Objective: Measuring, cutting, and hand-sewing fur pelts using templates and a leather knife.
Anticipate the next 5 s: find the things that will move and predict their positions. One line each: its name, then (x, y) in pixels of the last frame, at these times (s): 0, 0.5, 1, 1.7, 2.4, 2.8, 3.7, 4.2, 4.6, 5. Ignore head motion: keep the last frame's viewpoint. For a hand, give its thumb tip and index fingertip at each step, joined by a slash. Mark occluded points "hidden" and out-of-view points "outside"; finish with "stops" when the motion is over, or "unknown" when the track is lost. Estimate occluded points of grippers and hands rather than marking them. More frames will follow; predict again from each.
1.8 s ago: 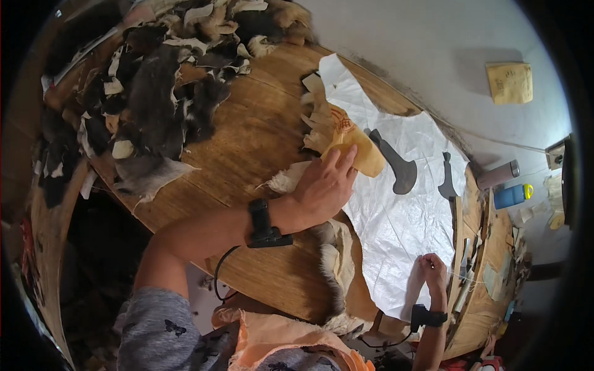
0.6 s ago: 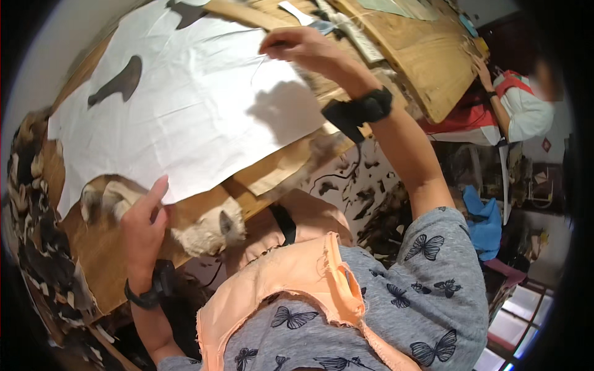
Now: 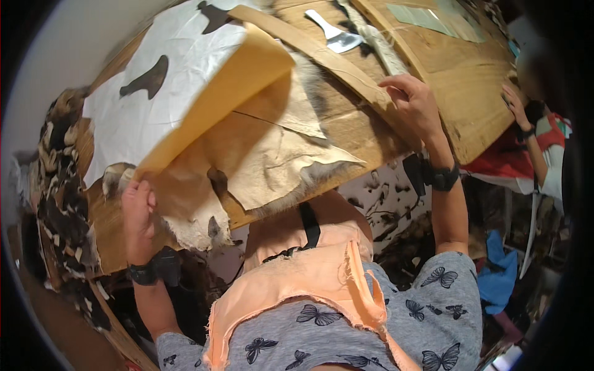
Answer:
white and tan paper template with red print: (186, 102) (205, 114) (201, 36) (206, 61) stops
needle with white thread: (381, 87) (365, 79) (382, 86) (298, 147) (472, 145) (481, 173) (176, 101) (178, 108) (196, 90) (180, 110)
cream fur pelt: (232, 158) (232, 158) (232, 158) (232, 158) (232, 158) (232, 158) (204, 156) stops
left hand: (142, 179)/(146, 174) (167, 202)/(176, 188) (142, 22)/(138, 11) (219, 99)/(247, 49) (134, 123)/(137, 136) (108, 144)/(110, 147) (162, 116)/(164, 110) (163, 116)/(164, 117) (163, 114)/(166, 108) (167, 120)/(170, 110)
right hand: (391, 88)/(383, 82) (375, 79)/(365, 72) (388, 92)/(384, 86) (305, 154)/(302, 152) (491, 143)/(494, 142) (496, 173)/(497, 173) (182, 98)/(179, 98) (183, 106)/(182, 106) (200, 87)/(200, 93) (184, 110)/(188, 109)

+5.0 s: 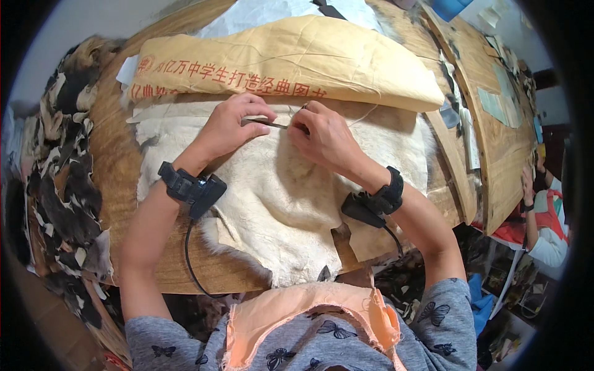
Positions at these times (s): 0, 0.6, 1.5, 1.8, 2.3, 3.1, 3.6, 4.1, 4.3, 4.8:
needle with white thread: (290, 127) (286, 124) (284, 122) (284, 121) (289, 120) (280, 119) (276, 119) (254, 105) stops
left hand: (266, 131)/(270, 119) (270, 129)/(272, 120) (270, 124)/(272, 119) (272, 127)/(275, 120) (271, 128)/(273, 121) (268, 126)/(268, 122) (264, 129)/(268, 128) (247, 121)/(259, 114) stops
right hand: (298, 131)/(301, 129) (297, 129)/(301, 122) (289, 129)/(292, 121) (292, 126)/(295, 119) (301, 119)/(297, 117) (290, 119)/(289, 119) (284, 119)/(289, 111) (259, 112)/(268, 104) stops

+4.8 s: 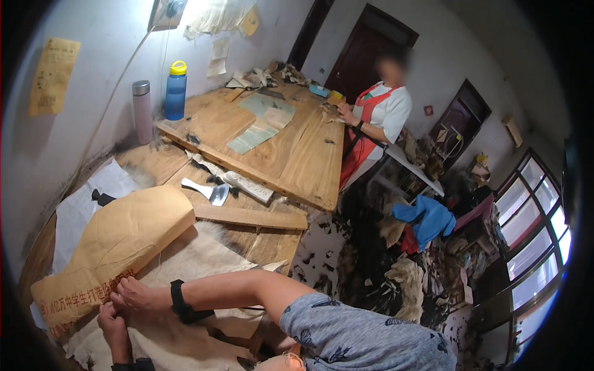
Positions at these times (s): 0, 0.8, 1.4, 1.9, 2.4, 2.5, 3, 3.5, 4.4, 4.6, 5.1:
needle with white thread: (114, 300) (114, 304) (109, 331) (264, 183) (241, 196) (182, 257) (137, 301) (175, 291) (135, 301) (157, 287) (157, 327)
cream fur pelt: (176, 329) (177, 331) (175, 343) (165, 330) (163, 332) stops
left hand: (118, 316)/(121, 309) (119, 309)/(121, 313) (118, 313)/(120, 310) (135, 313)/(133, 302) stops
right hand: (124, 302)/(122, 295) (128, 314)/(121, 302) (133, 336)/(126, 338) (278, 162)/(274, 158) (238, 188)/(231, 186) (181, 247)/(173, 249) (146, 300)/(142, 296) (178, 285)/(175, 283) (143, 298)/(143, 294) (155, 285)/(156, 283) (177, 326)/(170, 328)

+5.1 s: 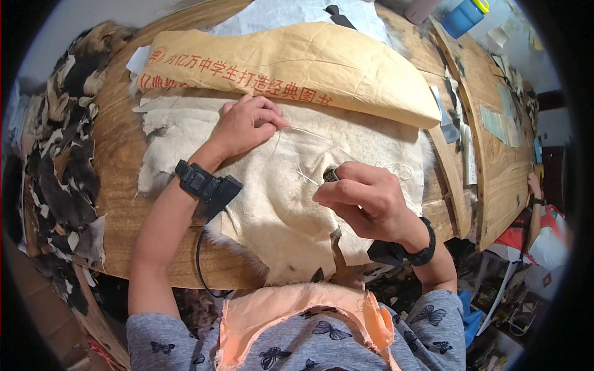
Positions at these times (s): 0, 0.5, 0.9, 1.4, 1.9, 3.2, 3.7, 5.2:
needle with white thread: (310, 181) (286, 152) (294, 144) (313, 145) (290, 146) (442, 226) (424, 214) (397, 206)
left hand: (270, 129)/(279, 126) (277, 135)/(283, 129) (281, 116)/(275, 113) (280, 120)/(274, 121) (294, 166)/(297, 150) (291, 131)/(288, 138) (383, 186)/(384, 180) (387, 206)/(393, 200)
right hand: (332, 203)/(328, 200) (302, 160)/(298, 155) (305, 151)/(301, 147) (322, 158)/(318, 154) (303, 141)/(299, 137) (457, 232)/(456, 229) (430, 217)/(432, 216) (396, 212)/(406, 206)

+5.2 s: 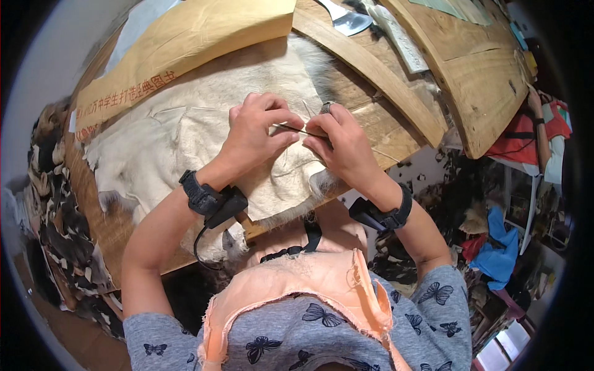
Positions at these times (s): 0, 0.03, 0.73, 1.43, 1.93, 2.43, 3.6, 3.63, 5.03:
needle with white thread: (304, 134) (304, 134) (308, 127) (317, 126) (307, 130) (305, 126) (336, 123) (326, 126) (456, 263)
left hand: (296, 138)/(298, 128) (296, 139)/(298, 129) (300, 134)/(302, 126) (298, 135)/(300, 129) (299, 133)/(299, 125) (302, 129)/(303, 119) (302, 134)/(310, 124) stops
right hand: (309, 141)/(316, 129) (309, 141)/(317, 130) (314, 131)/(317, 128) (329, 120)/(331, 120) (310, 132)/(317, 112) (315, 131)/(310, 110) (357, 124)/(350, 119) (341, 130)/(336, 125) (470, 284)/(464, 273)

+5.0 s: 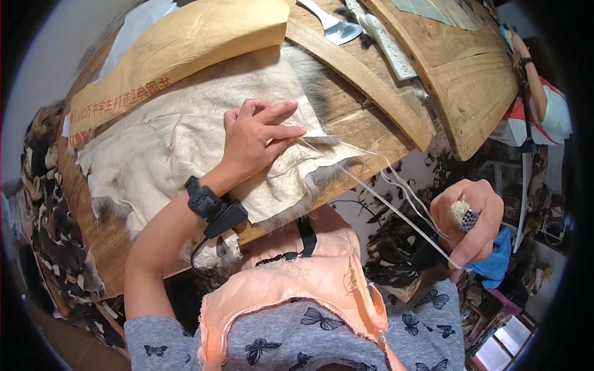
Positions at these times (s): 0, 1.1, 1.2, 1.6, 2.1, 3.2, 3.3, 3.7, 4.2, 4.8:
needle with white thread: (444, 252) (312, 168) (327, 165) (395, 206) (461, 214) (452, 259) (452, 268) (309, 181) (437, 268) (327, 185)
left hand: (293, 142)/(301, 134) (288, 132)/(288, 129) (285, 131)/(285, 128) (282, 137)/(286, 124) (287, 138)/(291, 128) (294, 129)/(289, 130) (290, 129)/(284, 128) (294, 148)/(296, 131) (297, 134)/(296, 131) (286, 137)/(287, 125)
right hand: (459, 271)/(452, 261) (325, 177)/(328, 176) (336, 174)/(340, 173) (408, 213)/(404, 206) (480, 231)/(477, 230) (454, 270)/(455, 267) (469, 298)/(468, 287) (331, 190)/(326, 187) (458, 282)/(453, 283) (350, 192)/(345, 189)

